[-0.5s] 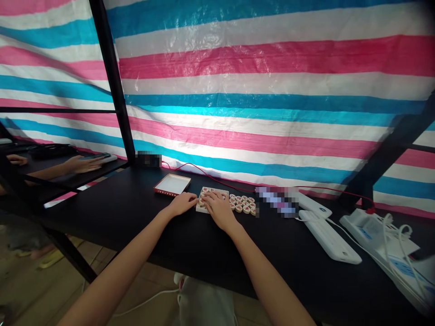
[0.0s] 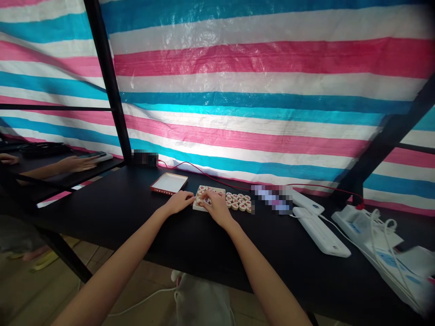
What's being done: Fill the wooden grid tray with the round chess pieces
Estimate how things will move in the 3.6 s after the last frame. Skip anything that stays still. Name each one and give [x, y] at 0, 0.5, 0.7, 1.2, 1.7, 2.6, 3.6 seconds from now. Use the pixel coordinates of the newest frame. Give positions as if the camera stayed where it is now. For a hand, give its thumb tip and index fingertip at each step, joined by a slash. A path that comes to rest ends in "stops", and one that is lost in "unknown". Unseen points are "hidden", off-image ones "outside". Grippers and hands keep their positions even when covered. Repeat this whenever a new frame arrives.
round wooden chess piece: [229, 205] [233, 209] [231, 210] [230, 210] [229, 209] [212, 193] [213, 190]
right hand: [201, 200]/[202, 199] [233, 205]/[232, 205] [231, 208]/[230, 208] [233, 210]/[230, 212] [232, 208]/[228, 209] [211, 192]/[211, 193] [210, 191]/[211, 191]

